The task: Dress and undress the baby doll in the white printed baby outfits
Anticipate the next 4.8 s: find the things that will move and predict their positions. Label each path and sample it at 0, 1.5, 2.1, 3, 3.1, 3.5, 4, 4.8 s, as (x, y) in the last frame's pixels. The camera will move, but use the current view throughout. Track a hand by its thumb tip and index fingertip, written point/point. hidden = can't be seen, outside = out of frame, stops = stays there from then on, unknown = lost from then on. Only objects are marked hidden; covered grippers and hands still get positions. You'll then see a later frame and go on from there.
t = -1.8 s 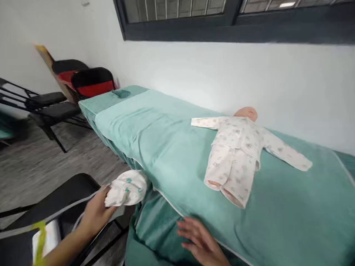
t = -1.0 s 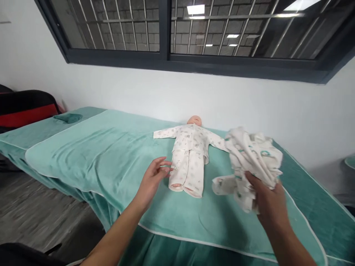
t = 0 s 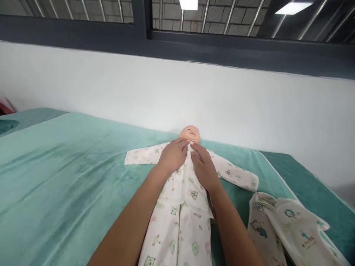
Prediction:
white baby shirt with pastel animal print: (185, 174) (185, 177) (184, 179) stops
left hand: (185, 146)/(192, 143) (188, 152)/(189, 155) (186, 153)/(193, 155) (180, 160)/(189, 162) (179, 161)/(188, 162) (177, 159)/(186, 160) (183, 169)/(186, 173) (184, 172)/(187, 176)
right hand: (193, 153)/(188, 145) (199, 154)/(190, 155) (193, 164)/(189, 158) (191, 166)/(189, 158) (190, 165)/(191, 159) (193, 165)/(193, 159) (199, 161)/(191, 172) (191, 167)/(190, 173)

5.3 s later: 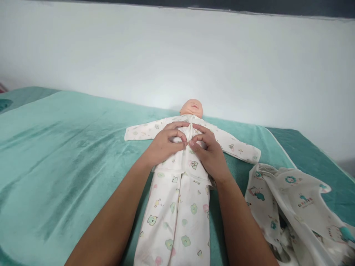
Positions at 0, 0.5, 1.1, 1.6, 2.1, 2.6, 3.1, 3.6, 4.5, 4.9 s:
baby doll: (185, 156) (185, 156) (185, 156) (185, 156) (185, 156) (185, 156) (185, 156) (189, 142) (195, 142) (188, 143)
white baby shirt with pastel animal print: (186, 153) (186, 153) (186, 153) (194, 150) (207, 157) (217, 152) (215, 158) (156, 144) (161, 146) (156, 146)
left hand: (187, 143)/(186, 145) (187, 139)/(189, 143) (183, 142)/(184, 142) (166, 128)/(165, 124) (163, 126)/(171, 122) (155, 124)/(162, 120) (156, 124)/(160, 120) (153, 123)/(158, 121) (152, 128)/(152, 123) (149, 124)/(148, 120)
right hand: (190, 140)/(192, 145) (191, 141)/(192, 146) (187, 141)/(193, 140) (207, 132)/(208, 136) (207, 130)/(204, 122) (224, 134)/(215, 132) (187, 117)/(182, 114) (172, 133)/(171, 126) (169, 119)/(171, 120) (157, 121)/(158, 121)

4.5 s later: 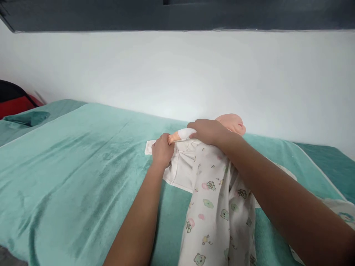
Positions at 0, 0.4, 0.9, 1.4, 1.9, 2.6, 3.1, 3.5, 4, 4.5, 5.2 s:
baby doll: (219, 161) (209, 161) (207, 157) (205, 162) (198, 155) (191, 153) (200, 158) stops
white baby shirt with pastel animal print: (183, 164) (177, 163) (247, 178) (251, 181) (253, 177) (255, 184) stops
white baby pants with pastel animal print: (219, 207) (219, 207) (219, 207) (219, 207) (219, 207) (219, 207) (205, 203) (203, 204) (206, 237) (200, 242) (203, 247)
left hand: (171, 142)/(171, 137) (168, 138)/(167, 134) (161, 142)/(159, 131) (241, 155)/(233, 152) (231, 152)/(232, 147) (221, 147)/(226, 137) (201, 143)/(202, 135) (198, 143)/(194, 137) (208, 149)/(195, 160) (182, 187)/(176, 176) (184, 204)/(177, 187)
right hand: (190, 135)/(192, 136) (178, 137)/(178, 136) (247, 162)/(239, 147) (250, 155)/(244, 149) (258, 156)/(251, 151) (271, 159)/(273, 147) (221, 151)/(217, 142) (212, 153)/(214, 138) (206, 162)/(217, 163) (219, 207)/(215, 187) (219, 220)/(217, 207)

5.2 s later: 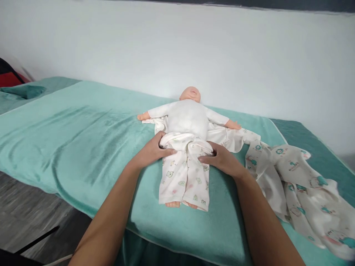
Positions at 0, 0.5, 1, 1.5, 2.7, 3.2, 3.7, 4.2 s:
white baby pants with pastel animal print: (186, 170) (185, 170) (182, 175) (186, 171) (184, 185) (182, 199) (174, 191) outside
left hand: (174, 149)/(169, 140) (170, 152)/(165, 145) (173, 201)/(169, 157) (179, 194)/(175, 170) (169, 196)/(168, 181) unknown
right hand: (199, 157)/(199, 152) (200, 156)/(203, 155) (190, 216)/(196, 168) (186, 193)/(196, 189) (183, 219)/(181, 198) unknown

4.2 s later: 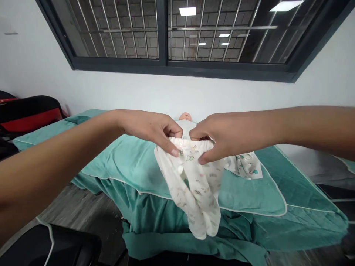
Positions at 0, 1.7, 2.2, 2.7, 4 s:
baby doll: (185, 126) (186, 133) (175, 126) (151, 124) (148, 126)
white baby shirt with pastel animal print: (205, 141) (205, 141) (205, 141) (205, 141) (185, 133)
white baby pants with pastel animal print: (193, 181) (170, 179) (170, 179) (170, 179) (177, 143)
left hand: (178, 157)/(171, 149) (182, 135)/(180, 131) (168, 118)/(171, 123) (146, 121)/(146, 126) (177, 122)/(178, 113)
right hand: (197, 162)/(210, 149) (187, 121)/(196, 116) (178, 112)/(183, 111) unknown

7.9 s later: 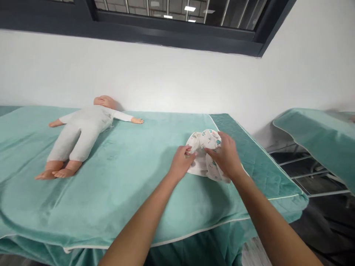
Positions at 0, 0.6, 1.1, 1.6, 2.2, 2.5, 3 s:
white baby shirt with teal print: (197, 155) (197, 152) (156, 152) (159, 154) (155, 137) (148, 142) (146, 145)
white baby pants with teal print: (215, 151) (233, 147) (224, 158) (215, 177) stops
left hand: (192, 157)/(190, 158) (177, 138)/(175, 142) (119, 147)/(116, 151) (150, 141)/(151, 140) (110, 116)/(121, 114) (99, 112)/(107, 108) (100, 119)/(101, 122)
right hand: (209, 151)/(216, 139) (235, 139)/(237, 136) (217, 156)/(222, 146) (173, 139)/(173, 133) (170, 121)/(178, 124) (174, 121)/(183, 126) (195, 124)/(190, 123)

